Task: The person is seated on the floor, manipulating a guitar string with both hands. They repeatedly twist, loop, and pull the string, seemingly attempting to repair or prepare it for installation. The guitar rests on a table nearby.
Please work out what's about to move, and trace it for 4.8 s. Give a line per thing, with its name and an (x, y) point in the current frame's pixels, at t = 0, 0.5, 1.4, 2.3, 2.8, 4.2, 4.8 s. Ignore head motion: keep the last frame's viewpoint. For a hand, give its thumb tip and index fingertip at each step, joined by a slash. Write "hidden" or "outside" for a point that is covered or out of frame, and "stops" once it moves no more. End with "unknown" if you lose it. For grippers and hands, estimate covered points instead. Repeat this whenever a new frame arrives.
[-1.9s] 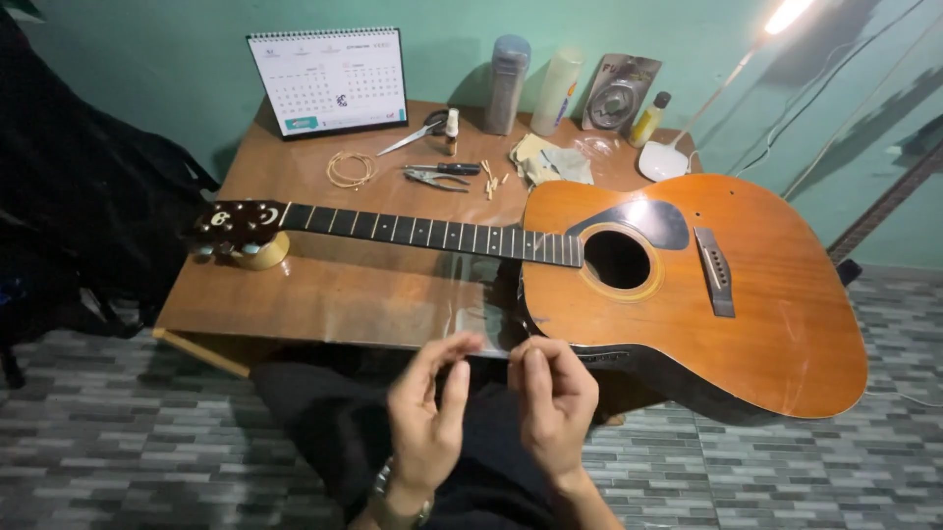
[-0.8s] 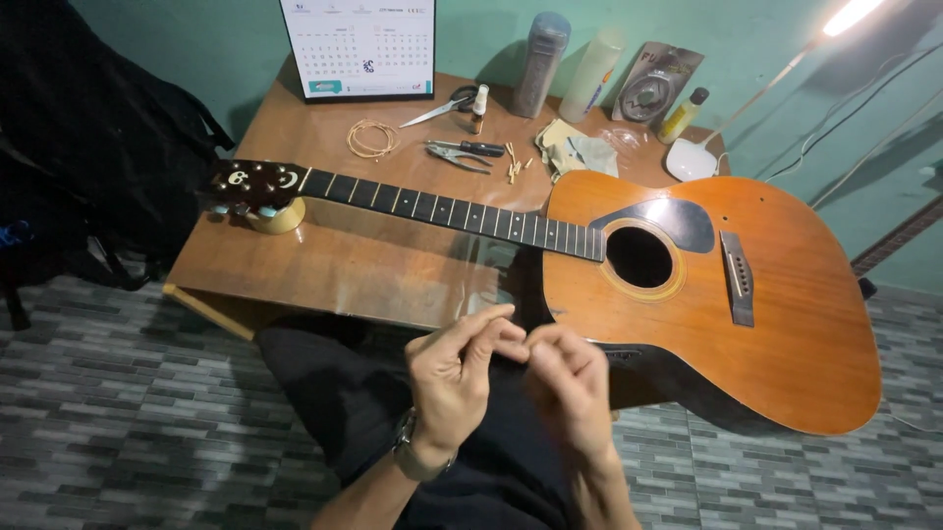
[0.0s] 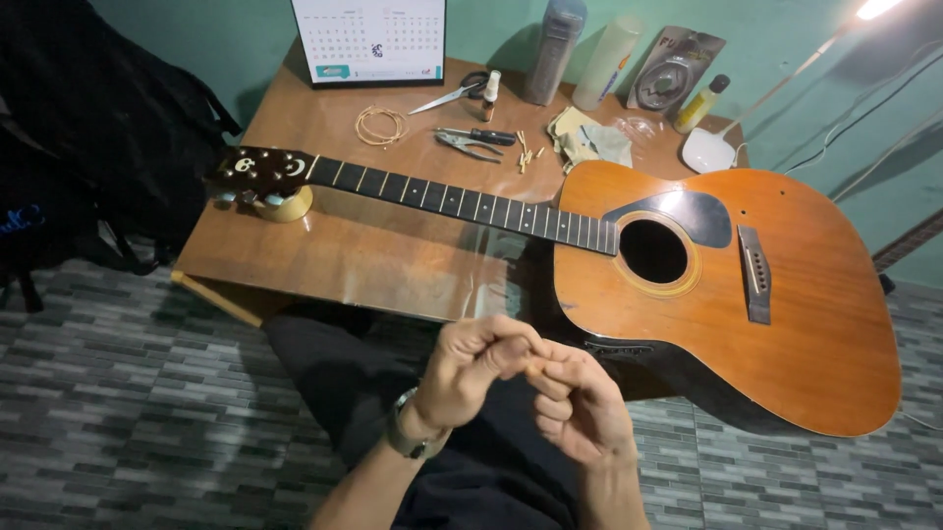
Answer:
thin metal guitar string: (535, 353) (533, 345) (518, 335) (539, 360) (532, 367) (519, 344) (522, 350)
left hand: (523, 342)/(540, 353) (519, 329)/(539, 339) (507, 330)/(515, 316) (536, 381)/(532, 363) (522, 366)/(520, 367) (511, 356)/(504, 363) (518, 351)/(507, 363)
right hand: (545, 366)/(530, 358) (538, 356)/(522, 355) (527, 353)/(516, 345) (536, 361)/(526, 352) (539, 379)/(546, 366) (531, 364)/(531, 342) (523, 359)/(530, 352)

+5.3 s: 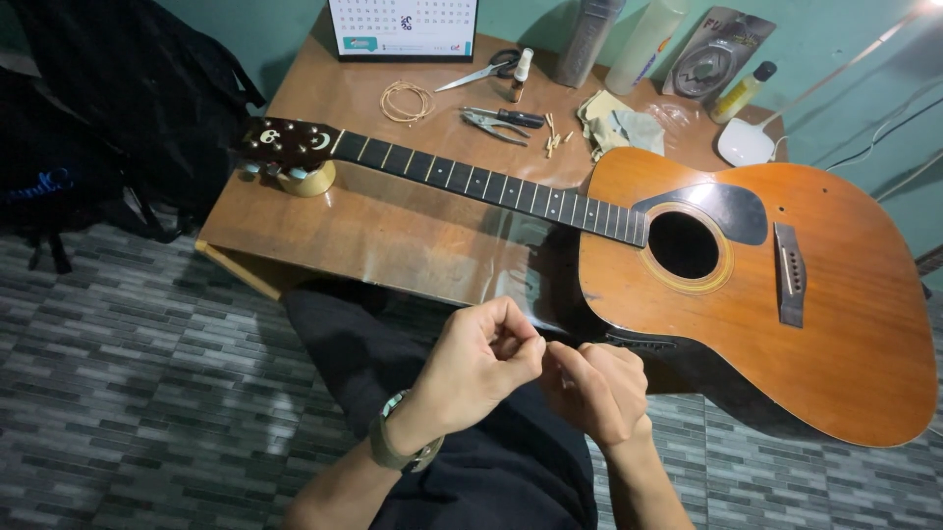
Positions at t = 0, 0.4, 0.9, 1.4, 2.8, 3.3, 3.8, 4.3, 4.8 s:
thin metal guitar string: (547, 343) (547, 346) (548, 346) (554, 353) (579, 438) (581, 419) (585, 419) (590, 419) (595, 421)
left hand: (541, 346)/(530, 352) (540, 348)/(530, 356) (541, 350)/(530, 359) (545, 350)/(529, 363) (575, 438)/(560, 440) (569, 422)/(544, 416) (575, 418)/(550, 420) (586, 420)/(556, 421) (586, 424)/(549, 427)
right hand: (551, 345)/(559, 347) (551, 348)/(558, 347) (543, 353)/(557, 350) (553, 358)/(570, 357) (585, 440)/(599, 441) (580, 420)/(592, 419) (585, 411)/(598, 420) (589, 423)/(596, 427) (591, 432)/(613, 423)

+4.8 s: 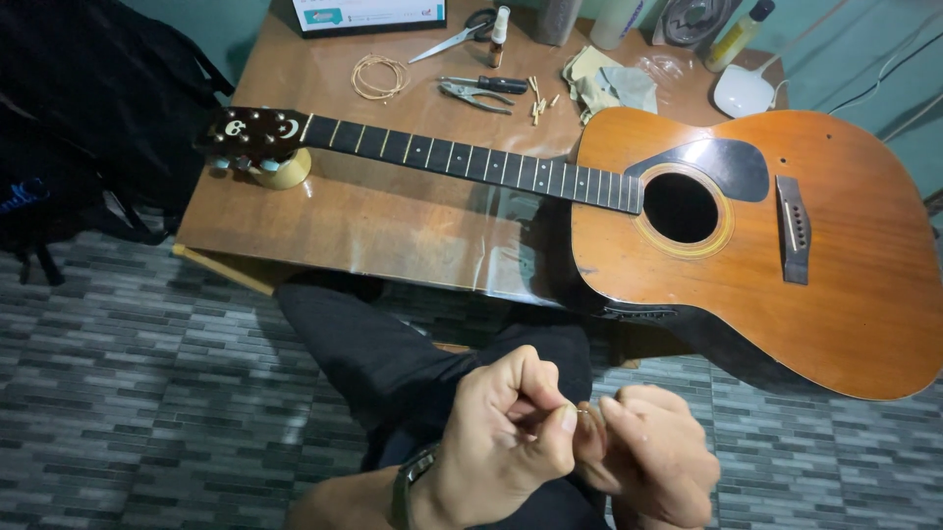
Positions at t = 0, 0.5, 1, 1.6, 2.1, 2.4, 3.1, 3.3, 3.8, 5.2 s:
thin metal guitar string: (584, 408) (590, 403) (590, 378) (578, 343) (566, 323) (567, 338) (582, 364) (587, 382) (577, 383) (577, 409)
left hand: (575, 412)/(536, 417) (590, 405)/(556, 420) (570, 388)/(552, 395) (574, 376)/(591, 385) (551, 327)/(568, 327) (554, 343)/(551, 334) (570, 368)/(570, 369) (581, 385)/(565, 386) (570, 385)/(549, 395) (565, 404)/(550, 412)
right hand: (580, 419)/(604, 408) (575, 421)/(600, 405) (618, 387)/(617, 378) (599, 358)/(584, 324) (582, 325)/(561, 312) (569, 347)/(580, 345) (588, 367)/(595, 361) (597, 383)/(604, 390) (586, 392)/(590, 370) (587, 408)/(612, 413)

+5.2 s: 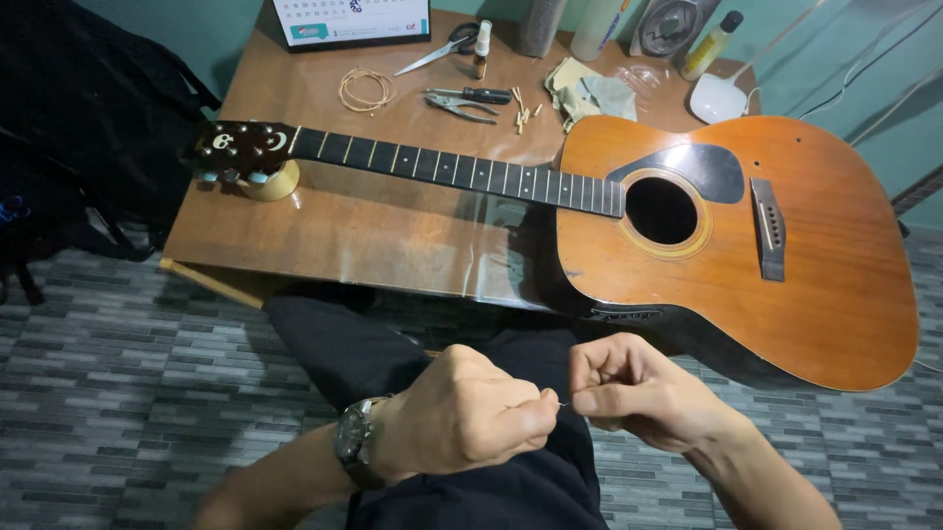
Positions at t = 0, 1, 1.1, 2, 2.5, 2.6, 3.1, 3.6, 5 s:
thin metal guitar string: (564, 405) (592, 413) (593, 412) (582, 438) (587, 440) (586, 439) (585, 439) (584, 428) (575, 343)
left hand: (551, 400)/(537, 408) (580, 415)/(586, 408) (583, 413)/(584, 405) (576, 445)/(559, 443) (576, 447)/(550, 447) (574, 447)/(547, 444) (573, 441)/(561, 444) (573, 426)/(547, 431) (544, 342)/(552, 350)
right hand: (574, 404)/(599, 409) (602, 424)/(603, 417) (599, 421)/(601, 416) (588, 437)/(587, 428) (590, 449)/(597, 435) (589, 446)/(597, 435) (604, 439)/(591, 425) (592, 428)/(596, 420) (602, 359)/(597, 372)

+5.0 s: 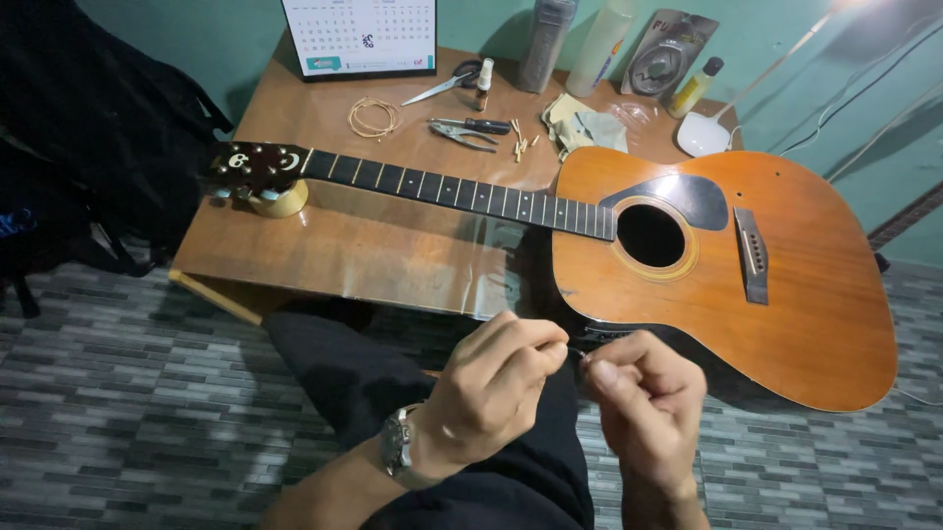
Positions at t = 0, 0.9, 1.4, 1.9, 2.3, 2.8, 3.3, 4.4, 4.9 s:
thin metal guitar string: (576, 352) (508, 338) (519, 334) (520, 362) (524, 366) (526, 361) (532, 356) (558, 375) (569, 388)
left hand: (549, 349)/(555, 357) (513, 349)/(535, 336) (498, 325)/(517, 365) (494, 356)/(517, 368) (494, 384)/(515, 366) (492, 363)/(517, 364) (493, 377)/(519, 358) (504, 398)/(529, 388) (552, 401)/(566, 388)
right hand: (602, 369)/(596, 381) (519, 333)/(512, 344) (537, 342)/(529, 348) (532, 373)/(532, 348) (539, 371)/(528, 364) (536, 376)/(538, 355) (544, 366)/(545, 348) (590, 366)/(599, 361) (561, 398)/(568, 399)

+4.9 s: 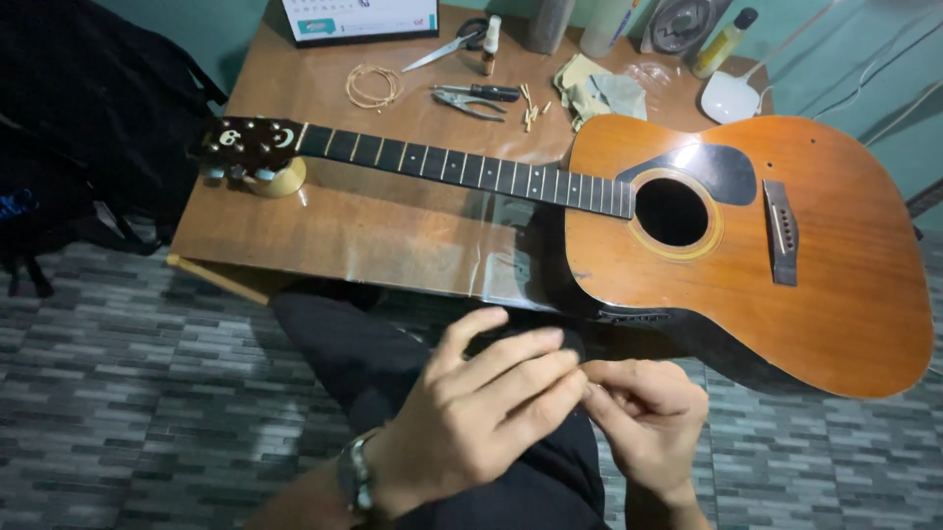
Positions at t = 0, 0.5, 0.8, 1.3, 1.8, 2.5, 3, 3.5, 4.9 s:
thin metal guitar string: (582, 375) (583, 375) (575, 396) (580, 395) (591, 413) (576, 392) (539, 393) (533, 323) (521, 322)
left hand: (564, 394)/(579, 379) (556, 375)/(571, 383) (564, 395)/(555, 389) (554, 391)/(566, 391) (579, 416)/(565, 398) (557, 385)/(583, 392) (547, 355)/(555, 389) (488, 285)/(492, 327) (506, 329)/(496, 356)
right hand: (573, 384)/(580, 384) (592, 375)/(584, 390) (582, 399)/(576, 416) (587, 391)/(583, 413) (610, 418)/(594, 430) (597, 390)/(599, 379) (577, 382)/(566, 378) (526, 403)/(538, 378) (538, 404)/(576, 363)

